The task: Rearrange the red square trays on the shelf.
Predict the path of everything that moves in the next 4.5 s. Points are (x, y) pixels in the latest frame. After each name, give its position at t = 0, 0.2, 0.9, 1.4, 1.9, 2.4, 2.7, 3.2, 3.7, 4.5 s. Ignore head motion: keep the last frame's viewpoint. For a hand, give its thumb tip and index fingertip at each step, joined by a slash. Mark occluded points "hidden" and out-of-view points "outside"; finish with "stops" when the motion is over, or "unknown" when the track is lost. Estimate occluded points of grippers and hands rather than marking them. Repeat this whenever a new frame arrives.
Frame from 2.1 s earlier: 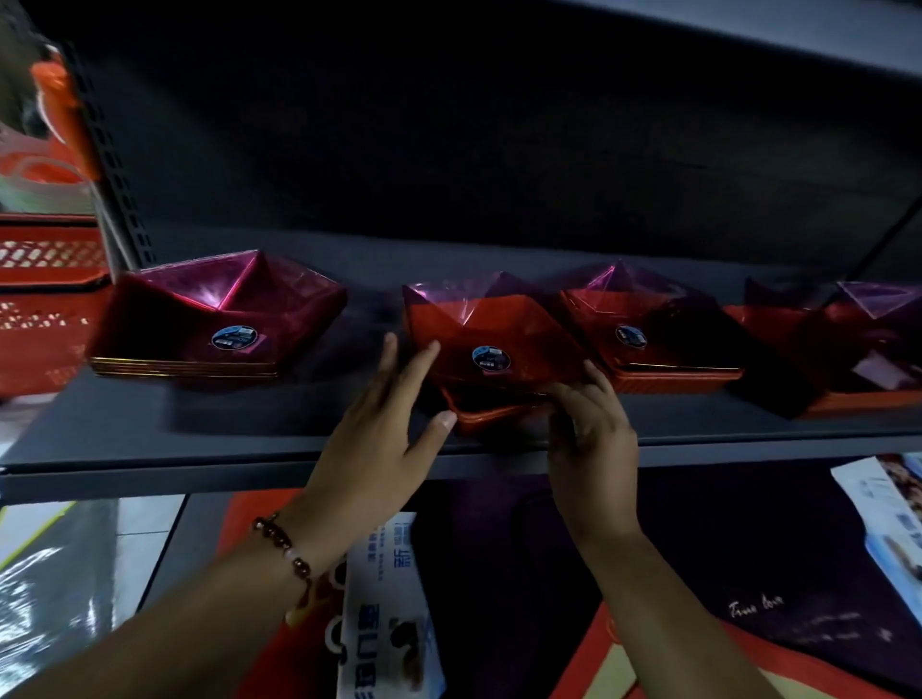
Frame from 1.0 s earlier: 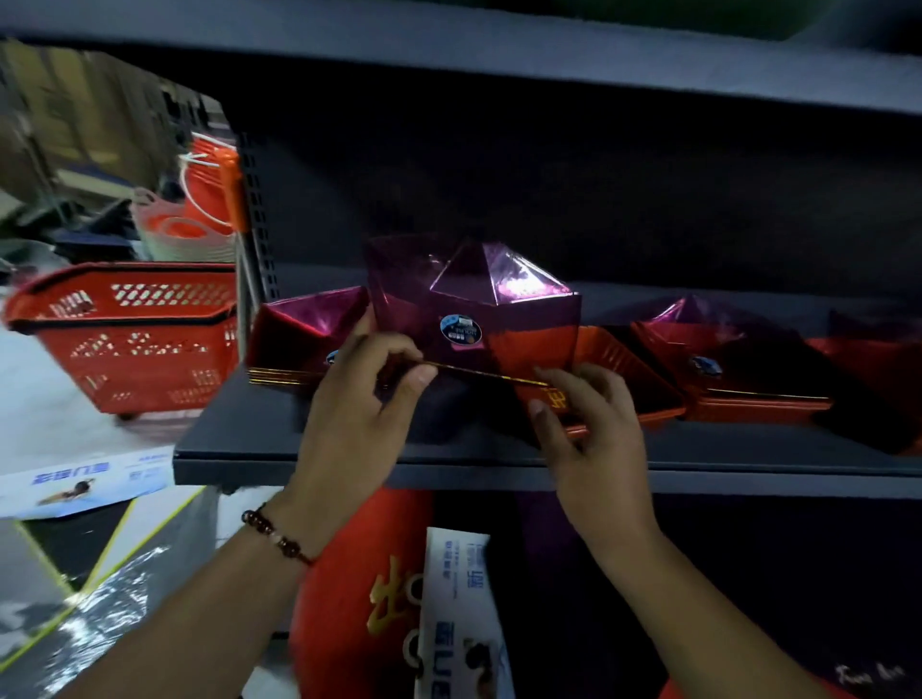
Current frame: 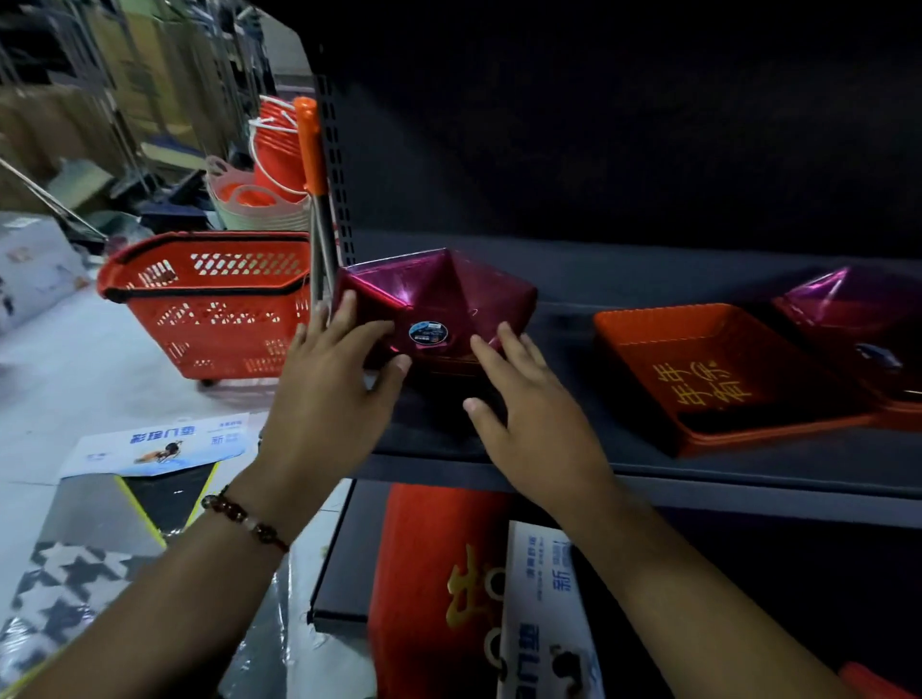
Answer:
translucent purple pentagonal bowl: (862, 329) (862, 329) (862, 329) outside (856, 367) (776, 363) (738, 347) (590, 293) (422, 288) (453, 322)
left hand: (405, 356)/(393, 321) (514, 383)/(502, 319) (900, 452)/(893, 372) (906, 449)/(897, 372) (859, 446)/(836, 372) (760, 463)/(704, 360) (707, 420)/(678, 344) (508, 350)/(512, 299) (355, 320)/(369, 301) (639, 426)/(609, 343)
right hand: (467, 393)/(474, 323) (521, 406)/(530, 327) outside outside (885, 498)/(861, 468) outside (913, 462)/(903, 429) (682, 415)/(660, 381) (486, 346)/(467, 330) (658, 419)/(662, 329)

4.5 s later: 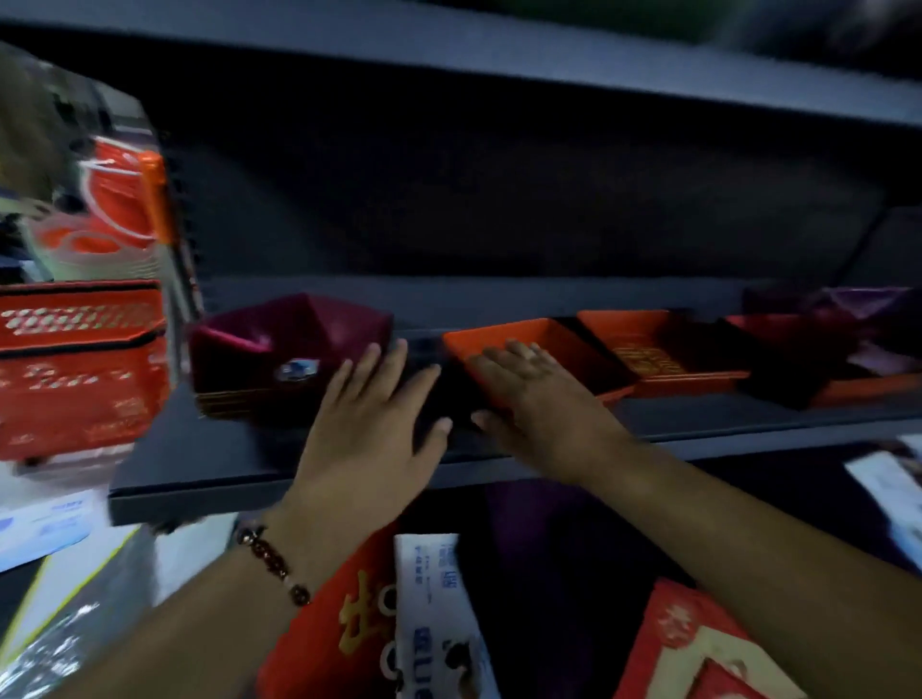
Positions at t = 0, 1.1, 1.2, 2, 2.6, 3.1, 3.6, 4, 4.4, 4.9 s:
purple pentagonal bowl with pink tag: (836, 331) (830, 318) (818, 314) (562, 378) (503, 346) (432, 328) (294, 311) (298, 349) stops
left hand: (452, 411)/(433, 353) (821, 363)/(810, 311) (830, 349)/(792, 306) (534, 450)/(506, 347) (479, 409)/(423, 313) (402, 386)/(340, 299) (246, 357)/(250, 345) (307, 366)/(289, 326) (731, 374)/(717, 312) outside
right hand: (474, 406)/(472, 338) (871, 338)/(855, 333) (870, 357)/(841, 347) (680, 429)/(666, 424) (596, 412)/(605, 375) (525, 430)/(494, 395) (369, 376)/(328, 357) (343, 402)/(332, 347) (756, 398)/(744, 343) outside

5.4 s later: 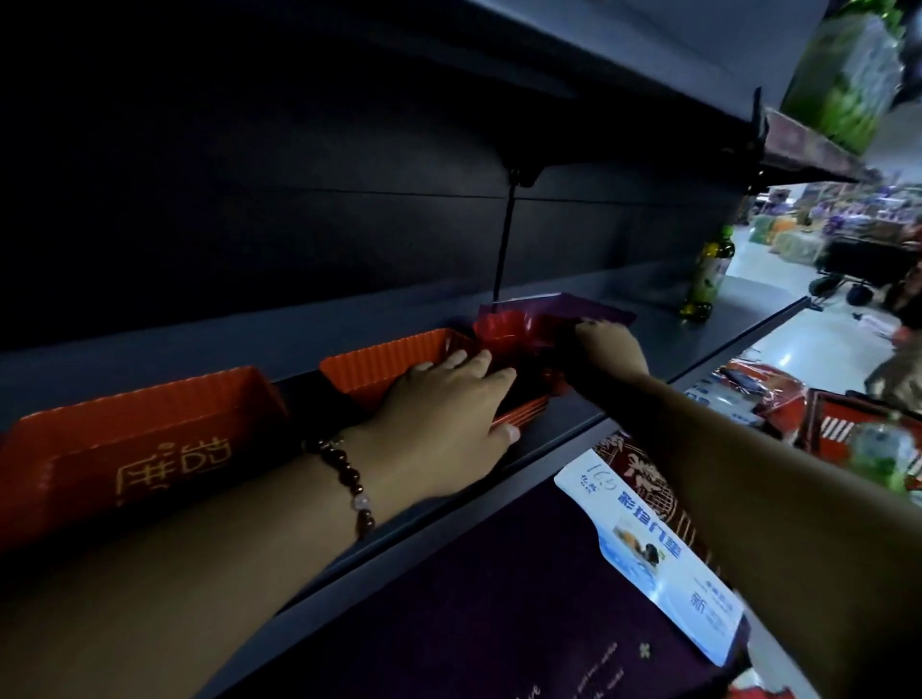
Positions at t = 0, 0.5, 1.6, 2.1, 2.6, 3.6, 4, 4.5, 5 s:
purple pentagonal bowl with pink tag: (550, 329) (384, 330) hidden hidden outside stops
red square tray with 招财进宝 lettering: (151, 454) (151, 454) (151, 454) (151, 454) (151, 454) (151, 454) (96, 494) outside hidden
left hand: (521, 415)/(518, 349) (247, 369)/(215, 288) unknown
right hand: (555, 337)/(564, 331) (458, 424)/(446, 417) unknown

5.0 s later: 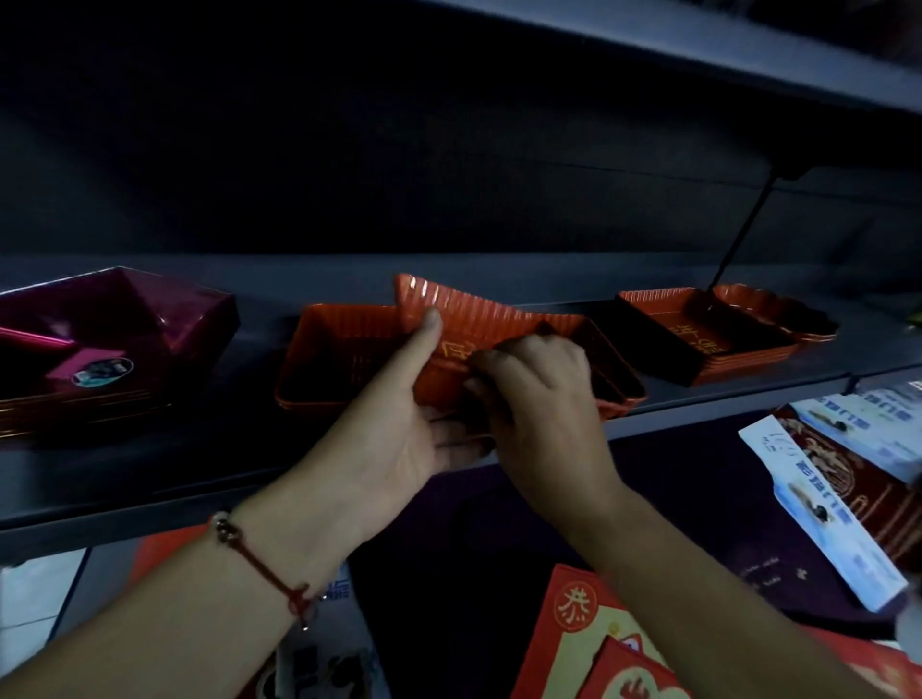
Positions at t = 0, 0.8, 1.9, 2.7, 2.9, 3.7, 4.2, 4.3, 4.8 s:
red square tray with 招财进宝 lettering: (483, 350) (348, 324) (374, 382) (374, 382) (374, 382) hidden hidden hidden hidden
red square tray with 年年有余 lettering: (602, 368) (602, 368) (547, 367) (566, 348) (508, 332) (377, 350) (354, 355) stops
left hand: (443, 322)/(483, 345) (303, 349)/(319, 338) (496, 438)/(491, 382) (527, 435)/(505, 331) (490, 395)/(466, 323) (306, 399)/(311, 366) (523, 419)/(509, 356) (584, 407)/(575, 345) (686, 377)/(684, 325)
right hand: (480, 374)/(474, 354) (446, 402)/(418, 383) (598, 418)/(582, 390) (649, 396)/(630, 374) (585, 394)/(574, 363) (410, 398)/(393, 369) (582, 415)/(590, 356) (659, 399)/(676, 348) (696, 351)/(682, 355)

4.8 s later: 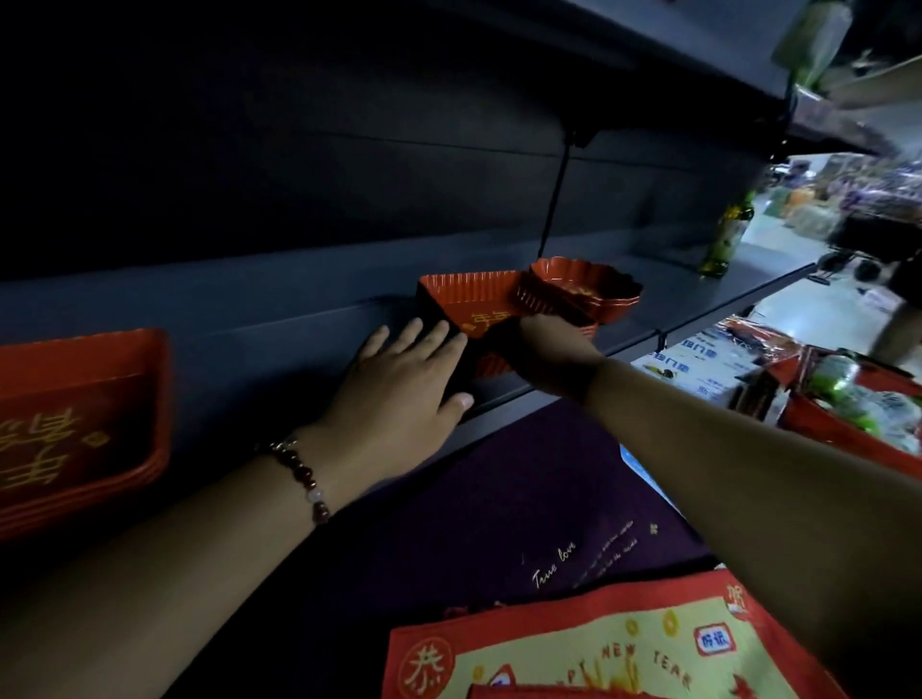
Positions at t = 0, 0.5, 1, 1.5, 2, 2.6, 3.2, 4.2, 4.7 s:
red square tray with 年年有余 lettering: (493, 310) (411, 339) (345, 333) outside outside outside outside outside hidden
red square tray with 年年有余 lettering: hidden hidden (335, 405) (335, 405) (335, 405) (335, 405) (357, 371) outside outside
left hand: (472, 383)/(465, 317) (350, 385)/(340, 313) (291, 374)/(293, 358) outside outside (227, 484)/(228, 400) (325, 438)/(325, 407) outside outside
right hand: (499, 342)/(490, 347) (350, 363)/(332, 357) (435, 394)/(475, 309) (167, 471)/(130, 416) (99, 511)/(24, 440) (426, 450)/(391, 386) (478, 428)/(453, 389) (130, 473)/(79, 410) (28, 537)/(12, 446)

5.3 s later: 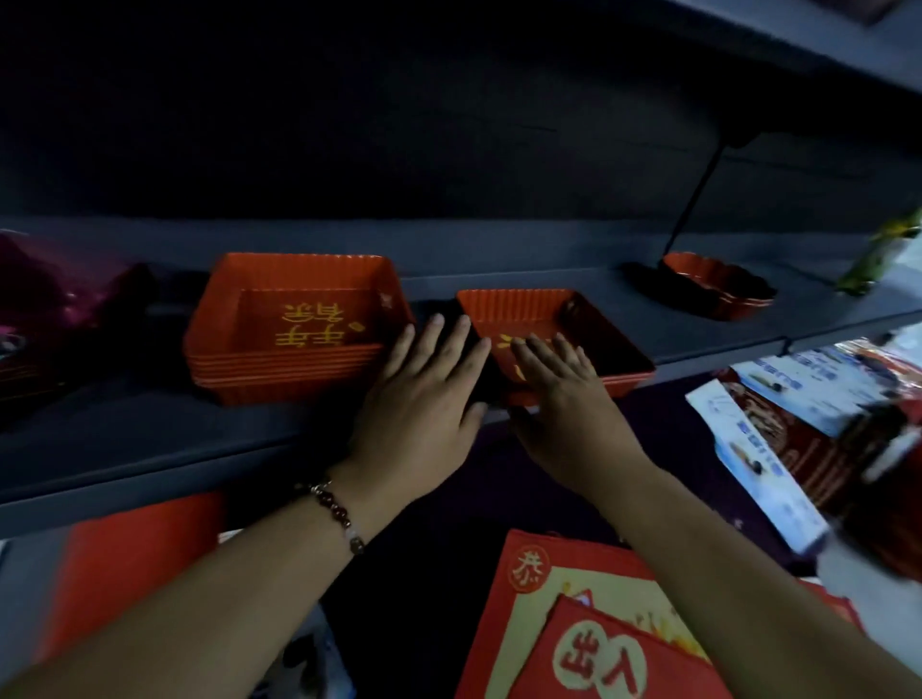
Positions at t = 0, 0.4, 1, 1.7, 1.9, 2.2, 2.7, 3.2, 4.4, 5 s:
red square tray with 福 character: (550, 336) (546, 341) (548, 328) (502, 284) (428, 276) (322, 274) (298, 300) (301, 311) (301, 311) hidden
red square tray with 招财进宝 lettering: hidden hidden (533, 345) (533, 345) (533, 345) (533, 345) (533, 345) (533, 345) (398, 263) (272, 302)
left hand: (487, 401)/(485, 332) (548, 393)/(541, 390) (559, 372)/(554, 358) (479, 333)/(472, 307) (394, 326)/(385, 298) (276, 326)/(274, 299) (309, 349)/(296, 298) (502, 387)/(495, 321) (345, 318)/(338, 304) (251, 339)/(248, 314)
right hand: (512, 395)/(516, 325) (632, 410)/(625, 355) (629, 390)/(624, 347) (586, 350)/(578, 302) (504, 331)/(496, 300) (411, 341)/(395, 288) (360, 359)/(347, 311) (528, 364)/(548, 338) (478, 331)/(465, 307) (359, 364)/(358, 293)

